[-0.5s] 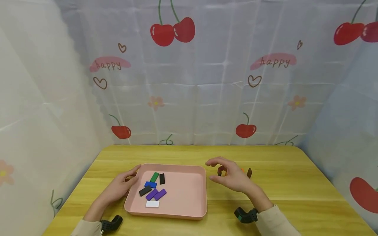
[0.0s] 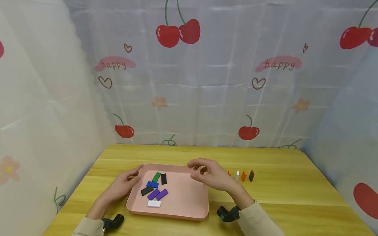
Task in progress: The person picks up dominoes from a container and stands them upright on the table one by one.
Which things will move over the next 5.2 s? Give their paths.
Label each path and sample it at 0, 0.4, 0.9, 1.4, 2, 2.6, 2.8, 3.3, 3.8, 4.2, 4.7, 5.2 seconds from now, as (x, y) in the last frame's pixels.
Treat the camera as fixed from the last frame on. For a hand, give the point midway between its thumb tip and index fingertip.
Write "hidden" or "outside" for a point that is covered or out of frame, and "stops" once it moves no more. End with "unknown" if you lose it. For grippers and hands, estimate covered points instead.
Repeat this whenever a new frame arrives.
purple domino: (162, 195) (162, 195) (162, 195) (162, 195) (164, 195) (164, 194) (163, 191) (165, 181) (172, 179) (183, 180) (199, 183) (213, 186)
right hand: (190, 171) (173, 174) (162, 184) (163, 192) (164, 195) (166, 194) (166, 192) (165, 183) (173, 182) (183, 183) (200, 185) (214, 187)

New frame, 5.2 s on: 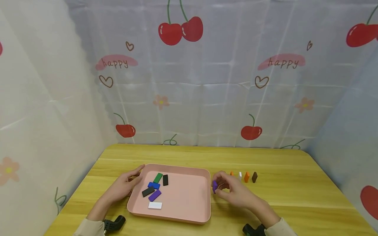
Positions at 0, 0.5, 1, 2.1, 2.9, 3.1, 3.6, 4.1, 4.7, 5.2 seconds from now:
purple domino: (215, 187) (232, 188) (246, 188) (266, 181) (264, 175) stops
right hand: (215, 188) (232, 190) (247, 189) (265, 182) (264, 177) (264, 177) (264, 176) (265, 175) (274, 161) (251, 168)

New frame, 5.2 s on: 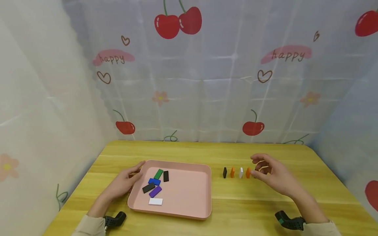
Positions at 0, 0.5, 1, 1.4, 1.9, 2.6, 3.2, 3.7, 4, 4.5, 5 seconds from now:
right hand: (252, 165) (231, 171) (213, 172) (198, 173) (187, 172) (169, 175) (166, 175) (165, 181) (165, 183) (165, 183) (164, 175)

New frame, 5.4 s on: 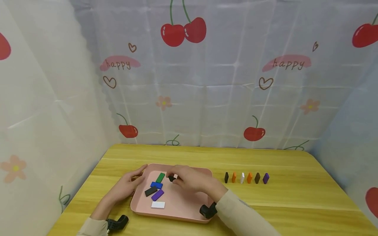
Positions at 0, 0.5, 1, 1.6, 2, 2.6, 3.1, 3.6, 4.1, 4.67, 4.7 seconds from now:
black domino: (171, 178) (177, 184) (188, 187) (204, 189) (215, 189) (227, 189) stops
right hand: (171, 180) (177, 186) (188, 189) (204, 189) (215, 189) (227, 187) stops

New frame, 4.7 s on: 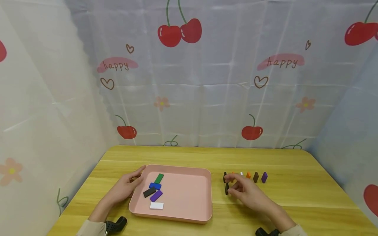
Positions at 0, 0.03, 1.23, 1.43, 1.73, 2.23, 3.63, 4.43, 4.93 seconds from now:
right hand: (227, 184) (227, 184) (201, 183) (193, 181) (180, 180) (168, 176) (159, 182) (159, 180) (163, 179)

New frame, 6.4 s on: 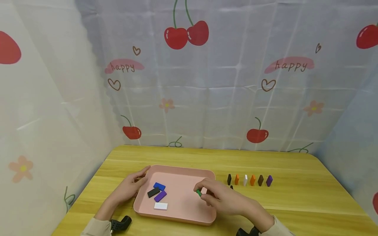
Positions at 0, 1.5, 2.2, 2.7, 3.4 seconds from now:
green domino: (199, 193) (238, 200) (239, 190) stops
right hand: (199, 195) (237, 199) (239, 188) stops

